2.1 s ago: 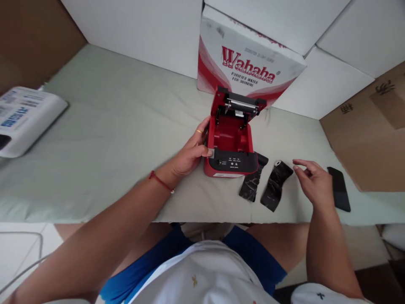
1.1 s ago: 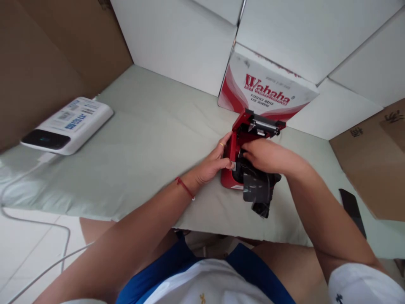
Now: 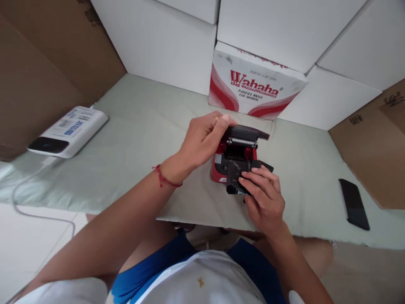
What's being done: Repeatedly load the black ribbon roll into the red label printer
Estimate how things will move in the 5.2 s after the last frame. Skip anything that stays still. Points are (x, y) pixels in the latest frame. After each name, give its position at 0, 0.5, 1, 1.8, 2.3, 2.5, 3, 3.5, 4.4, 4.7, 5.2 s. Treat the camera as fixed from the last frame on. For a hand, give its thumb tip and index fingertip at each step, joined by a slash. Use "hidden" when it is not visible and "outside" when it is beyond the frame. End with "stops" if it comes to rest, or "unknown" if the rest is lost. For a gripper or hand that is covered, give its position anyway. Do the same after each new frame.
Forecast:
black ribbon roll: (237, 171) (241, 172) (241, 172) (239, 146) (298, 162) (298, 165) (282, 177) stops
black ribbon roll: (266, 168) (266, 168) (266, 168) (266, 168) (266, 168) (266, 168) (266, 168) (265, 188) (234, 163) (226, 164) (239, 168)
left hand: (232, 113)/(237, 126) (214, 145)/(228, 152) (220, 162)/(211, 121) (218, 162)/(221, 129) (219, 161)/(222, 128) (218, 161)/(222, 128) (218, 161)/(222, 129) (219, 160)/(222, 127) (220, 160)/(223, 128) (220, 160)/(223, 129) (232, 87)/(237, 108)
right hand: (248, 191)/(237, 177) (264, 165)/(258, 145) unknown

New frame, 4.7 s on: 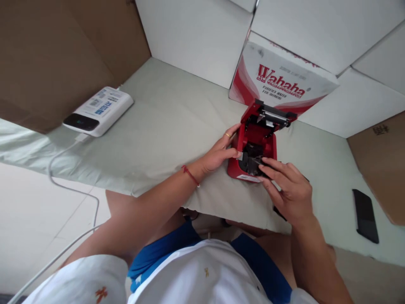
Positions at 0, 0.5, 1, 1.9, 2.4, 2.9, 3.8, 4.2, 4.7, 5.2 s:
red label printer with black lid: (256, 145) (263, 146) (264, 151) (259, 151) (262, 147) stops
black ribbon roll: (278, 211) (278, 211) (278, 211) (278, 211) (278, 211) (278, 211) (293, 189) (292, 170) (262, 170) (262, 169)
black ribbon roll: (253, 160) (268, 167) (272, 168) (268, 169) (273, 143) (324, 166) (276, 192) stops
left hand: (244, 156)/(248, 125) (275, 83)/(271, 106) (249, 148)/(257, 154) (245, 158)/(248, 122) (247, 153)/(250, 125) (234, 123)/(223, 140) (243, 140)/(221, 144) (240, 140)/(223, 144) (239, 141)/(225, 143) (234, 126)/(231, 131)
right hand: (264, 179)/(259, 167) (270, 183)/(262, 178) (288, 183)/(280, 169) (266, 172)/(264, 168) (293, 139)/(290, 138) (353, 162)/(351, 137) (294, 179)/(293, 177) (294, 165)/(280, 156) (253, 151)/(253, 154) (269, 191)/(273, 165)

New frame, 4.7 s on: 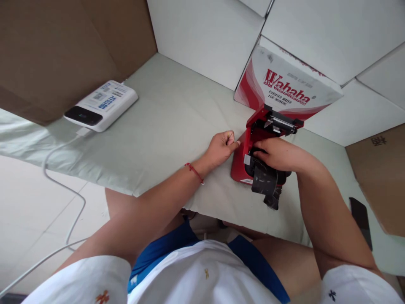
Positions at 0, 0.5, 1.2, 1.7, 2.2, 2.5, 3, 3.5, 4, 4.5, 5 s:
red label printer with black lid: (259, 145) (259, 145) (264, 155) (263, 153) (259, 155) (259, 154) (263, 151) stops
black ribbon roll: (263, 173) (266, 174) (286, 179) (280, 156) (282, 171) (280, 169) (304, 178) (322, 184) (298, 198) stops
black ribbon roll: (272, 200) (272, 200) (272, 200) (272, 200) (272, 200) (272, 200) (272, 200) (272, 200) (272, 200) (308, 198) (263, 167)
left hand: (241, 143)/(227, 145) (237, 129)/(233, 133) (262, 126)/(260, 146) (244, 145)/(259, 153) (248, 159)/(247, 120) (250, 163)/(249, 123) (247, 146)/(253, 129) (246, 141)/(249, 129) (245, 139)/(247, 130) (244, 140)/(247, 132) (233, 139)/(237, 130)
right hand: (255, 153)/(254, 157) (270, 195)/(276, 170) (282, 214)/(272, 188) (293, 176)/(277, 159) (271, 174)/(276, 164) (276, 175)/(272, 169) unknown

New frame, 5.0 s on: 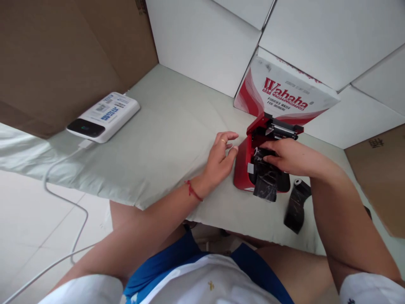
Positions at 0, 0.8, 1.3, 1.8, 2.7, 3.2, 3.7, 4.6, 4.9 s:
red label printer with black lid: (261, 154) (263, 154) (267, 158) (268, 162) (265, 159) (263, 156) stops
black ribbon roll: (297, 201) (297, 201) (297, 201) (297, 201) (297, 201) (297, 201) (297, 201) (291, 175) (267, 177)
black ribbon roll: (266, 173) (272, 176) (269, 175) (274, 175) (269, 157) (278, 167) (285, 175) stops
left hand: (236, 147)/(239, 137) (269, 193)/(278, 193) (264, 196)/(289, 191) (258, 167)/(258, 144) (253, 167)/(250, 125) (230, 149)/(228, 150) (235, 142)/(235, 140) (242, 141)/(238, 146) (243, 141)/(239, 146)
right hand: (265, 157)/(255, 154) (299, 115)/(292, 108) (280, 162)/(265, 159) (291, 176)/(273, 161) (300, 158)/(295, 146) unknown

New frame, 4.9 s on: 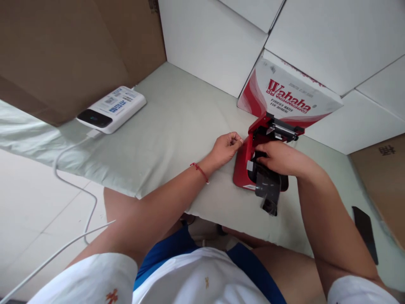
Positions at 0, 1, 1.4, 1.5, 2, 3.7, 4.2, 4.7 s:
black ribbon roll: (266, 177) (269, 177) (273, 179) (274, 178) (274, 181) (292, 148) (293, 177) (294, 200)
left hand: (244, 140)/(240, 145) (255, 108)/(262, 113) (257, 109)/(267, 131) (264, 117)/(269, 138) (270, 152)/(263, 166) (234, 138)/(231, 135) (231, 152)/(232, 151) (232, 153)/(233, 152)
right hand: (259, 158)/(254, 161) (274, 195)/(272, 187) (278, 196)/(277, 185) (278, 196)/(277, 186) (276, 195)/(273, 185) (341, 141)/(341, 134) unknown

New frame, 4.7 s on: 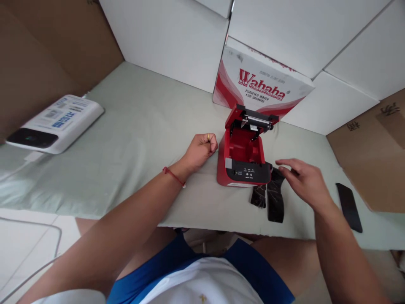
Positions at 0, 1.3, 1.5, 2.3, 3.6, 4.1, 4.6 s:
black ribbon roll: (259, 194) (251, 168) (245, 167) (250, 170) (246, 164) (269, 146) (264, 170)
left hand: (211, 153)/(212, 152) (214, 153)/(216, 152) (212, 150)/(215, 149) (253, 122)/(249, 139) (231, 163)/(228, 121) (209, 142)/(213, 141) (212, 153)/(213, 154)
right hand: (283, 171)/(276, 166) (242, 153)/(237, 156) (248, 161)/(241, 149) (253, 187)/(248, 183) (257, 174)/(251, 171) (326, 132)/(327, 115) unknown

